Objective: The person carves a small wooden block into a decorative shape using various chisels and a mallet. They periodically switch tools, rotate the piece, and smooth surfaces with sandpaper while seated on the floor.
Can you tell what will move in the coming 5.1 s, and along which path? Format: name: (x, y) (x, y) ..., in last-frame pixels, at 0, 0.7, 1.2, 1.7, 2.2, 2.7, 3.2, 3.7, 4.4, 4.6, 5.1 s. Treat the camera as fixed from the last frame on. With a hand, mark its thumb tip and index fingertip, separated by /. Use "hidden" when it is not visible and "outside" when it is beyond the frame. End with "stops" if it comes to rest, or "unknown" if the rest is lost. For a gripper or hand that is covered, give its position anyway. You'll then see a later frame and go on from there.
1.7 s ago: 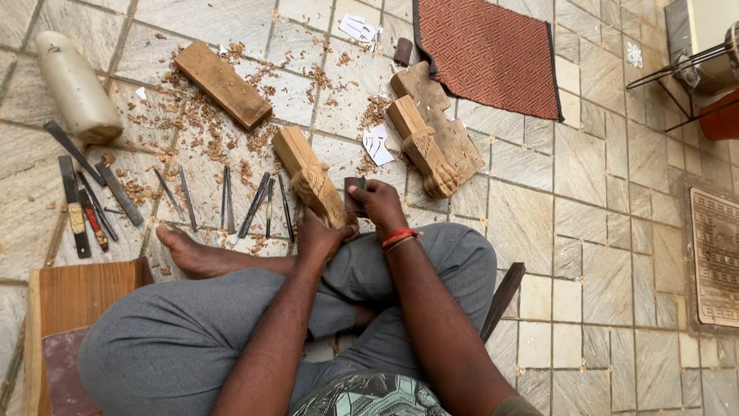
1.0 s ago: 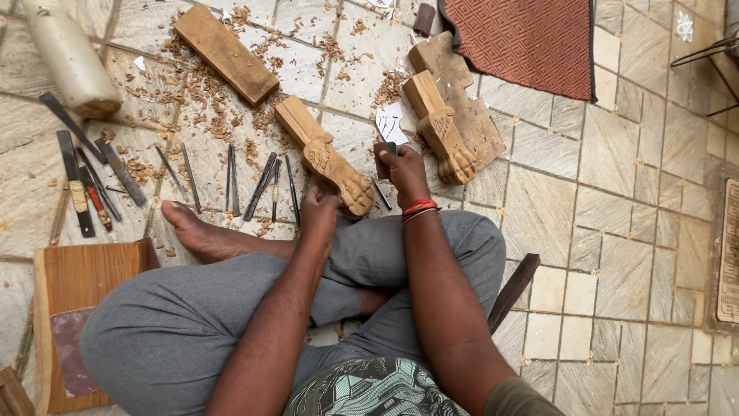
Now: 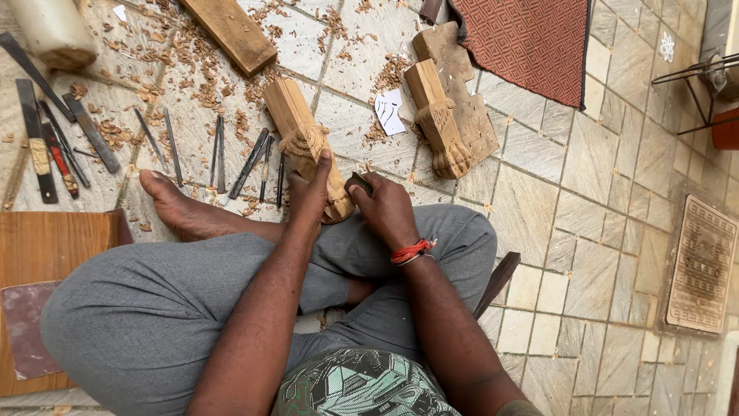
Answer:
carved wooden lion-paw leg: (306, 147) (306, 145) (307, 148) (315, 137) (318, 152) (295, 193) (296, 224) (302, 214) (303, 221) (301, 217) (298, 215)
folded green-backed sandpaper: (359, 184) (353, 183) (345, 179) (364, 189) (347, 158) (363, 158) (375, 170) (345, 179) (337, 172) (337, 180) (331, 175)
left hand: (326, 155)/(303, 168) (327, 149)/(316, 144) (326, 158)/(316, 156) (348, 172)/(323, 160) (344, 186)/(297, 147) (284, 201)/(236, 168) (279, 246)/(249, 219) (291, 249)/(268, 216) (296, 247)/(250, 206) (297, 239)/(256, 217) (297, 230)/(258, 217)
right hand: (350, 187)/(358, 182) (351, 187)/(354, 183) (346, 182)/(348, 182) (364, 193)/(366, 190) (347, 157)/(339, 159) (363, 157)/(358, 154) (366, 162)/(365, 174) (338, 177)/(337, 180) (332, 172)/(341, 167) (331, 183)/(340, 175) (326, 177)/(331, 167)

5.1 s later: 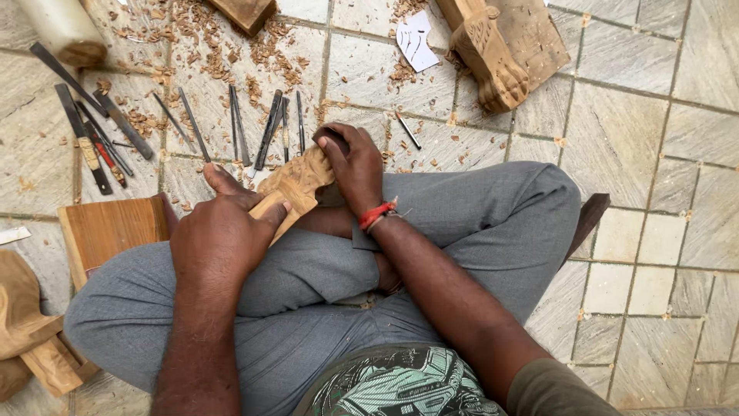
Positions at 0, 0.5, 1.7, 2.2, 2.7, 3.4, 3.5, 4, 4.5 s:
carved wooden lion-paw leg: (292, 190) (294, 182) (329, 190) (329, 184) (332, 185) (336, 183) (338, 181) stops
folded green-backed sandpaper: (329, 138) (329, 132) (327, 127) (330, 126) (340, 128) (341, 122) (343, 111) (347, 97) (338, 121)
left hand: (289, 207)/(253, 197) (288, 200)/(228, 183) (347, 222)/(295, 177) (349, 217)/(295, 172) (352, 218)/(300, 176) (356, 216)/(305, 179) (359, 219)/(306, 179) (372, 204)/(310, 171) (373, 205)/(315, 168)
right hand: (323, 141)/(329, 128) (319, 134)/(329, 122) (314, 137)/(329, 119) (317, 133)/(339, 119) (325, 135)/(341, 119) (326, 129)/(347, 121) (323, 113)/(341, 108) (336, 102)/(349, 98) (328, 124)/(333, 121)

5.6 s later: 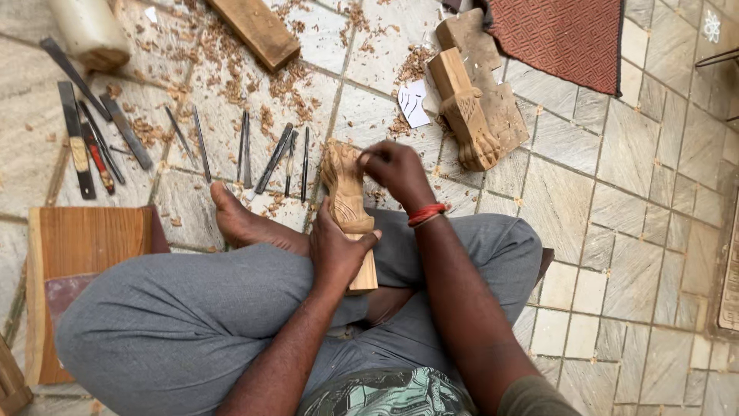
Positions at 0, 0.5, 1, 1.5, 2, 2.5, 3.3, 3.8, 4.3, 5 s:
carved wooden lion-paw leg: (349, 208) (345, 206) (345, 200) (339, 194) (342, 192) (339, 190) (341, 201) (350, 204) stops
folded green-backed sandpaper: (367, 157) (357, 160) (354, 153) (380, 161) (358, 148) (352, 146) (352, 139) (379, 152) (358, 143) (367, 144)
left hand: (379, 234)/(322, 196) (367, 230)/(321, 189) (368, 223)/(319, 184) (370, 200)/(311, 171) (361, 198)/(324, 167) (360, 196)/(323, 163) (362, 206)/(324, 174) (376, 218)/(325, 173) stops
right hand: (365, 158)/(363, 158) (345, 163)/(370, 157) (342, 160)/(359, 152) (372, 159)/(376, 157) (347, 149)/(354, 154) (344, 144)/(346, 152) (347, 134)/(345, 141) (371, 151)/(371, 151) (351, 146)/(357, 147) (354, 147)/(357, 150)

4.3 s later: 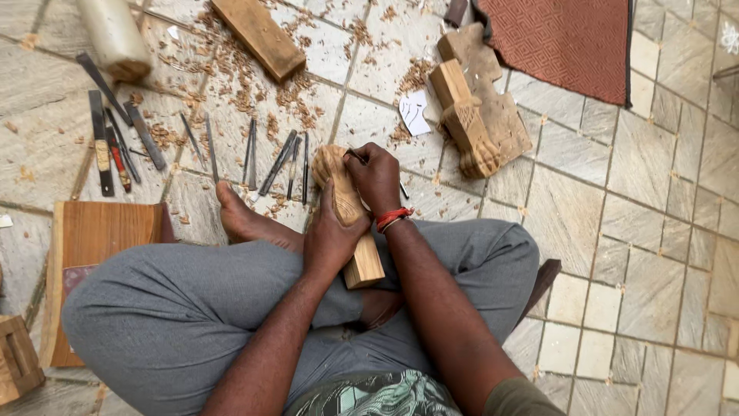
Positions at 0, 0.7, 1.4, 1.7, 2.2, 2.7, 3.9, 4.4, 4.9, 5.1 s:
carved wooden lion-paw leg: (348, 211) (344, 211) (337, 205) (337, 211) (340, 212) (342, 209) (299, 164) (310, 176) stops
folded green-backed sandpaper: (354, 156) (362, 156) (367, 195) (344, 175) (347, 181) (364, 195) (349, 163) (345, 159) (343, 165) (346, 154)
left hand: (368, 220)/(326, 181) (371, 219)/(321, 181) (363, 243)/(309, 196) (363, 242)/(312, 200) (363, 245)/(315, 198) (364, 244)/(318, 198) (317, 178)/(264, 131) (293, 163)/(283, 168) (294, 160)/(285, 158) (293, 173)/(291, 164)
right hand: (347, 158)/(354, 160) (350, 159)/(354, 162) (356, 197)/(357, 194) (329, 183)/(339, 174) (329, 185)/(339, 181) (348, 195)/(362, 195) (337, 157)/(353, 170) (331, 153)/(344, 166) (327, 162)/(346, 174) (330, 143)/(342, 160)

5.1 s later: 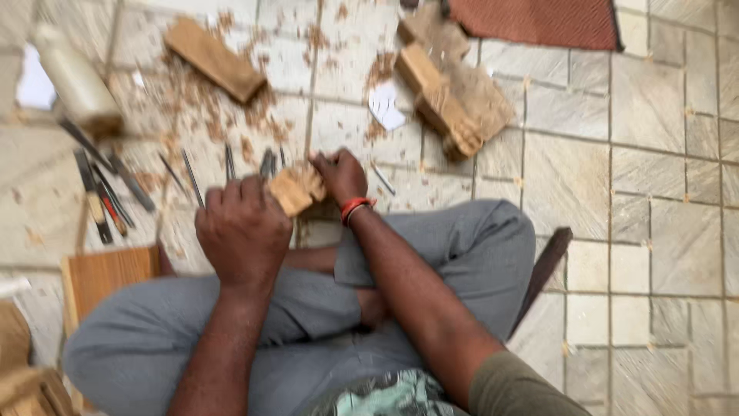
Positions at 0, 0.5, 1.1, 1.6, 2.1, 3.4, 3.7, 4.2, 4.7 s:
carved wooden lion-paw leg: (293, 191) (289, 195) (293, 199) (296, 201) (318, 194) (327, 196) stops
folded green-backed sandpaper: (328, 161) (328, 179) (335, 165) (340, 181) (375, 153) (371, 163) (375, 160) (374, 159) (379, 164)
off-white plastic bottle: (77, 83) (77, 83) (77, 83) (77, 83) (77, 83) (77, 83) (77, 83) (77, 83) (69, 49)
left hand: (260, 194)/(256, 185) (256, 198)/(257, 189) (264, 205)/(262, 192) (263, 211)/(262, 197) (316, 243)/(303, 241) (85, 183)/(88, 183) (116, 179)/(93, 196) (107, 145)/(91, 168) (113, 58)/(68, 62)
right hand: (308, 153)/(326, 167) (312, 176)/(334, 184) (316, 159)/(336, 172) (327, 177)/(344, 189) (367, 139)/(375, 156) (370, 119)/(369, 131) (373, 122)/(371, 134) (374, 124)/(371, 143) (382, 130)/(383, 139)

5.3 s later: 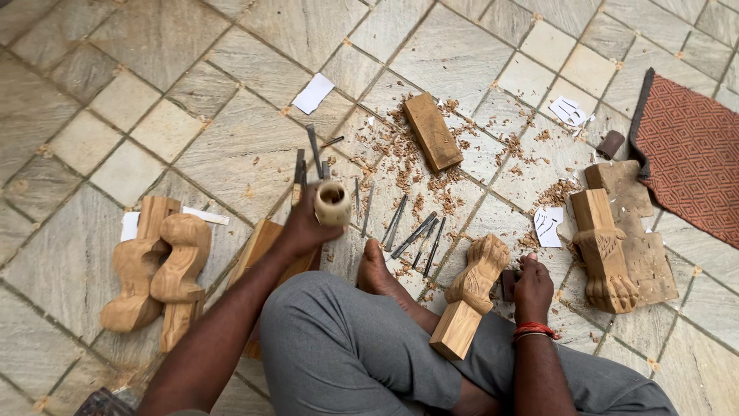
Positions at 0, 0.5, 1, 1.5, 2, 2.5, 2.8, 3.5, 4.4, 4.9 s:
folded green-backed sandpaper: (509, 284) (510, 289) (512, 288) (509, 289) (507, 292) (509, 296) (509, 295) (487, 294) (487, 294) (503, 296)
off-white plastic bottle: (331, 206) (330, 237) stops
wide flat chisel with tan wrap: (298, 171) (298, 171) (299, 182) (275, 182) (258, 171) (316, 232) (318, 232) (358, 204) hidden hidden
red-handled chisel: (301, 200) (301, 200) (298, 199) (287, 194) (286, 193) (309, 219) (313, 221) (302, 209) hidden hidden
left hand: (347, 229)/(331, 187) (293, 203)/(296, 194) (310, 181)/(293, 183) (280, 179)/(279, 172) (272, 181)/(274, 165) (312, 224)/(316, 220) (317, 227)/(323, 220) (312, 210)/(316, 201) (305, 185)/(295, 185) (283, 196)/(279, 201)
right hand: (533, 255)/(520, 261) (537, 258)/(524, 264) (535, 258)/(526, 264) (525, 258)/(517, 271) (524, 259)/(516, 271) (526, 261)/(517, 275) (527, 259)/(519, 270) (364, 212)/(365, 205) (382, 248)/(380, 234) (514, 281)/(512, 271)

